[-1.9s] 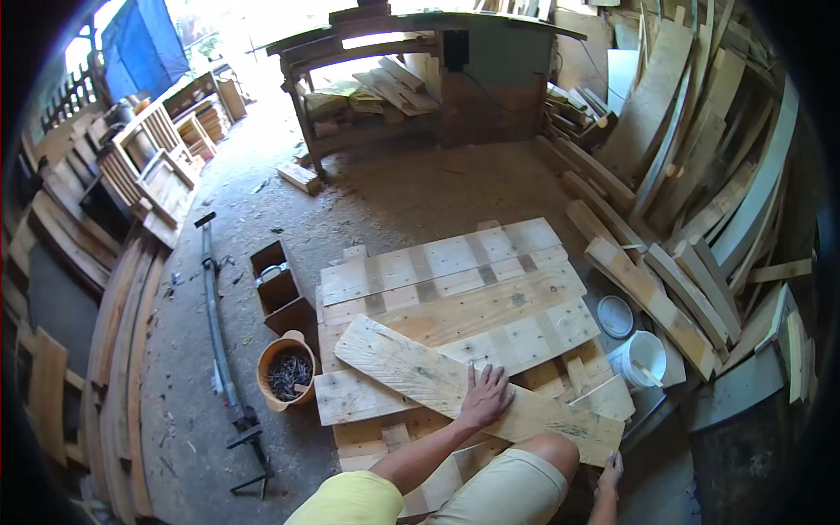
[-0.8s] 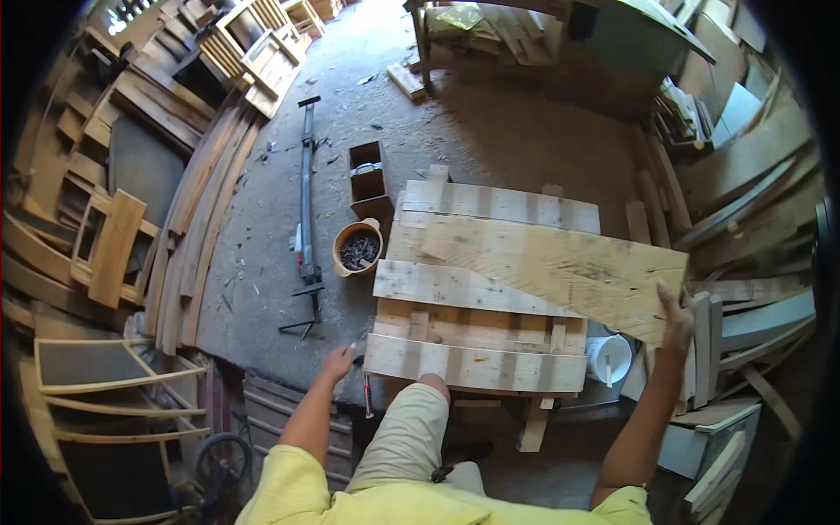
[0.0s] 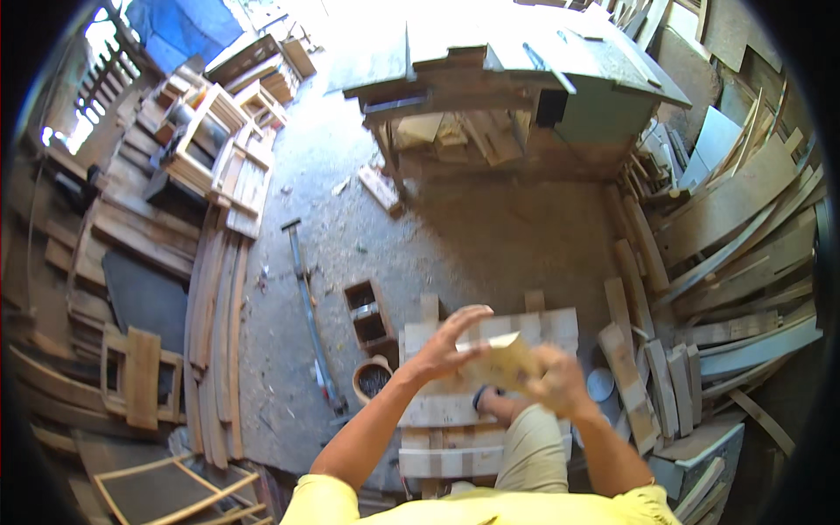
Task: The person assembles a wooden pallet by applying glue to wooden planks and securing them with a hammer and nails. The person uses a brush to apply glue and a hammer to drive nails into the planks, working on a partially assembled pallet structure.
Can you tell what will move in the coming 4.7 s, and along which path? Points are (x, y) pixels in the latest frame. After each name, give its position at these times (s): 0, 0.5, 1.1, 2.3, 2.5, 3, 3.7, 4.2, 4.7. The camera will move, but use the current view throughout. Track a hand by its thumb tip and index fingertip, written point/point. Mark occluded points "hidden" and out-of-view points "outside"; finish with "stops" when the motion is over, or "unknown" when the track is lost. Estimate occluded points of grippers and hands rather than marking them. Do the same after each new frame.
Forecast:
cracked wooden plank: (505, 362) (505, 225) (407, 115) (438, 116) (439, 141) (445, 155) (454, 148) (461, 151) (465, 145)
orange-handled chisel: hidden hidden hidden (533, 79) (497, 68) (463, 104) (464, 120) (468, 121) (470, 111)
left hand: (484, 355)/(487, 321) (504, 251)/(511, 222) (399, 124)/(403, 114) (426, 120)/(434, 113) (425, 144)/(435, 138) (431, 154)/(443, 151) (447, 146)/(455, 143) (455, 149)/(457, 144) (462, 146)/(464, 135)
right hand: (520, 373)/(527, 365) (519, 228)/(531, 222) (443, 59)/(447, 66) (513, 84)/(522, 88) (493, 65)/(506, 65) (459, 102)/(461, 103) (459, 118)/(459, 119) (462, 120)/(465, 119) (463, 109)/(466, 108)

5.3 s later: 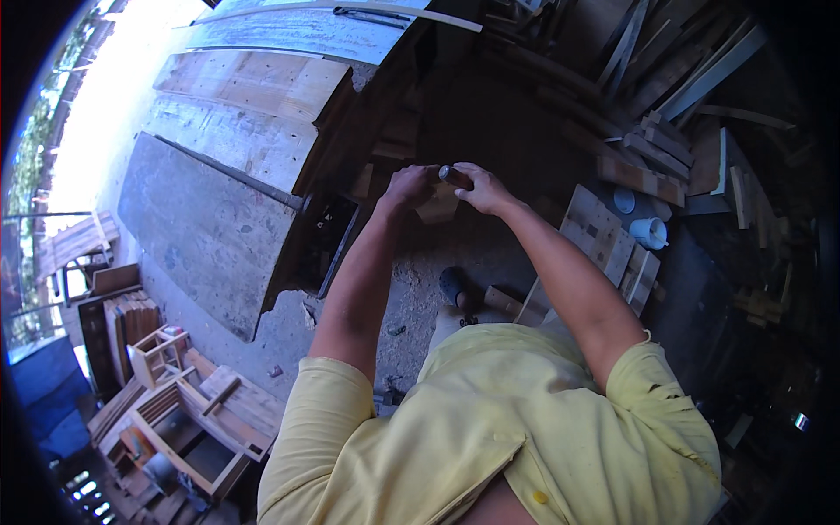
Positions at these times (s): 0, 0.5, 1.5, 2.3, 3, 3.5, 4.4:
cracked wooden plank: (437, 202) (445, 196) (458, 202) (467, 199) (529, 276) (528, 288) (538, 292)
orange-handled chisel: (451, 176) (487, 151) (495, 202) (499, 212) (570, 312) (580, 354) (590, 351)
left hand: (431, 191)/(437, 175) (437, 194)/(437, 182) (449, 206)/(445, 198) (456, 206)/(453, 198) (533, 287)/(534, 284) (553, 326)/(555, 324) (558, 329)/(556, 325)
right hand: (457, 188)/(454, 168) (476, 168)/(479, 157) (509, 210)/(506, 196) (506, 225)/(507, 210) (591, 343)/(586, 326) (588, 381)/(587, 366) (601, 373)/(596, 366)

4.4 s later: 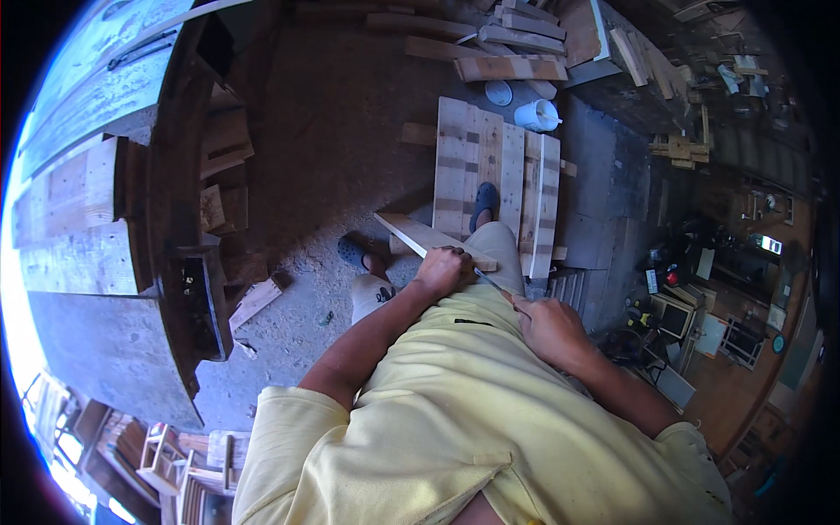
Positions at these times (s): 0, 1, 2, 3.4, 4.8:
cracked wooden plank: (428, 240) (438, 237) (441, 238) (451, 235) (307, 217)
orange-handled chisel: (505, 294) (506, 294) (505, 295) (514, 254) (264, 171)
left hand: (466, 271)/(463, 266) (466, 279)/(466, 268) (458, 284)/(463, 268) (517, 262)/(523, 257) (283, 149)/(282, 182)
right hand: (527, 315)/(519, 306) (528, 319)/(516, 303) (527, 316)/(520, 313) (642, 253)/(665, 202) (364, 95)/(366, 72)

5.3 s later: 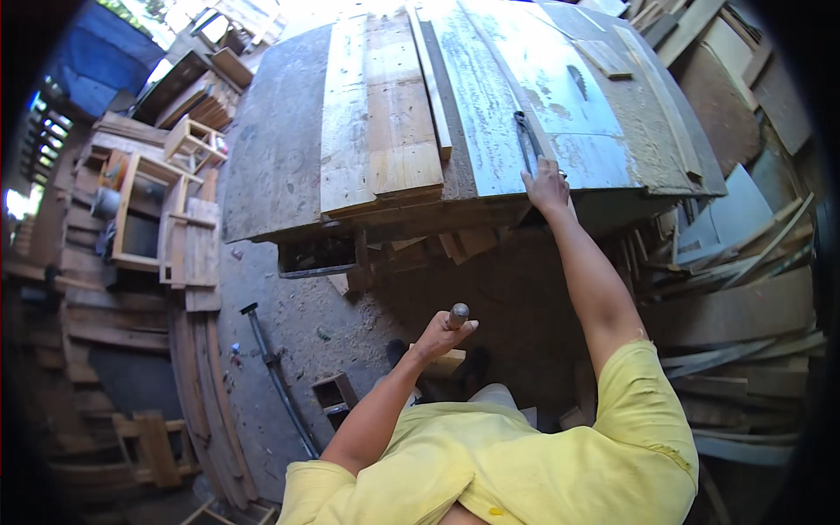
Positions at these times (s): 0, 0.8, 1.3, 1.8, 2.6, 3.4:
black metal pincers: (526, 142) (536, 207) (505, 303) (543, 261) (478, 342) (469, 350)
left hand: (474, 324)/(455, 338) (473, 326)/(455, 341) (475, 329)/(457, 343) (474, 332)/(457, 345) (478, 341)/(458, 350) (478, 341)/(460, 350)
right hand: (522, 174)/(539, 159) (546, 244)/(536, 219) (531, 351)/(533, 332) (525, 340)/(540, 330) (515, 368)/(524, 355) (505, 369)/(515, 355)

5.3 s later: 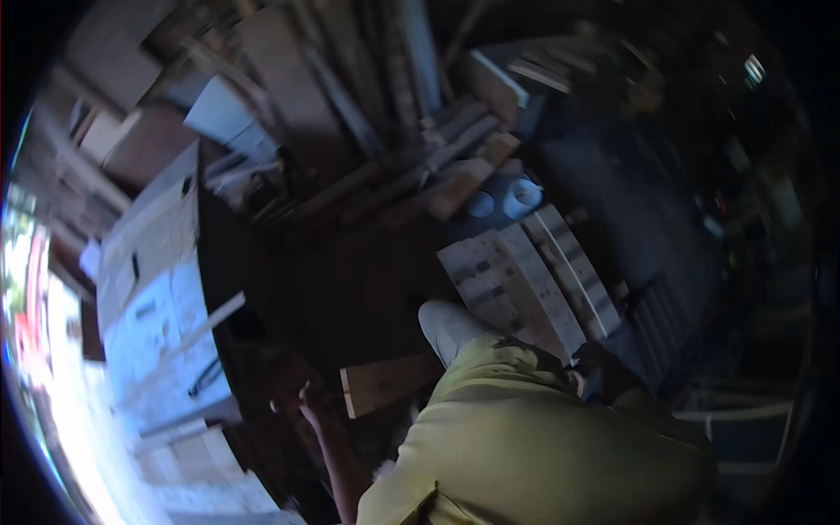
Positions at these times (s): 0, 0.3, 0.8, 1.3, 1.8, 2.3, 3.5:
cracked wooden plank: (383, 385) (427, 366) (485, 330) (498, 296) (522, 257) (557, 242) (641, 227)
orange-handled chisel: (297, 402) (335, 369) (414, 313) (434, 306) (499, 283) (586, 282) (687, 212)
left hand: (307, 384)/(314, 386) (352, 350)/(351, 364) (428, 295)/(425, 312) (442, 283)/(447, 296) (491, 259)/(500, 271) (566, 268)/(576, 273) (710, 178)/(710, 192)
right hand: (575, 353)/(573, 349) (579, 378)/(579, 384) (645, 355)/(642, 359) (665, 332)/(662, 336) (680, 250)/(678, 254) (629, 149)/(628, 151) (634, 188)/(633, 190)

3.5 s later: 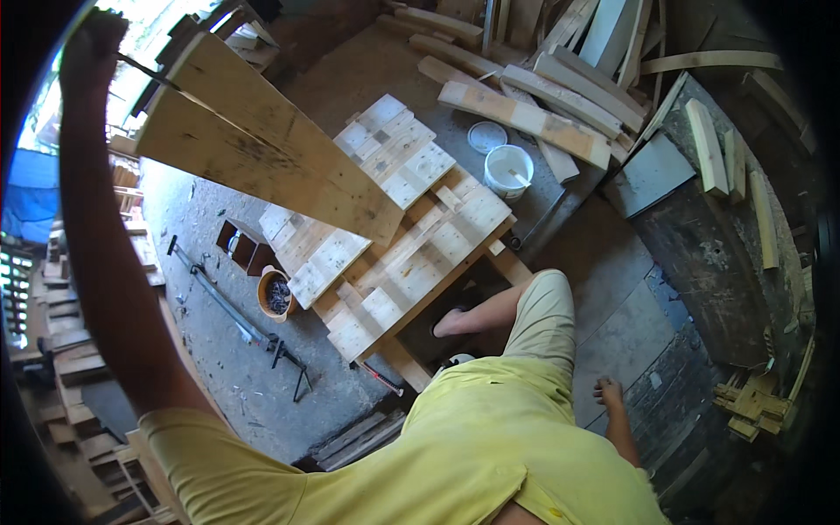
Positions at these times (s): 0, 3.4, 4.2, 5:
cracked wooden plank: (269, 144) (311, 157) (296, 142) (279, 146)
orange-handled chisel: (129, 60) hidden (194, 80) (182, 91)
thin wooden glue stick: (517, 177) (491, 141) (332, 131) (293, 132)
right hand: (599, 379)/(598, 381) (516, 146)/(516, 152) (386, 151)/(369, 151) (359, 158)/(334, 148)

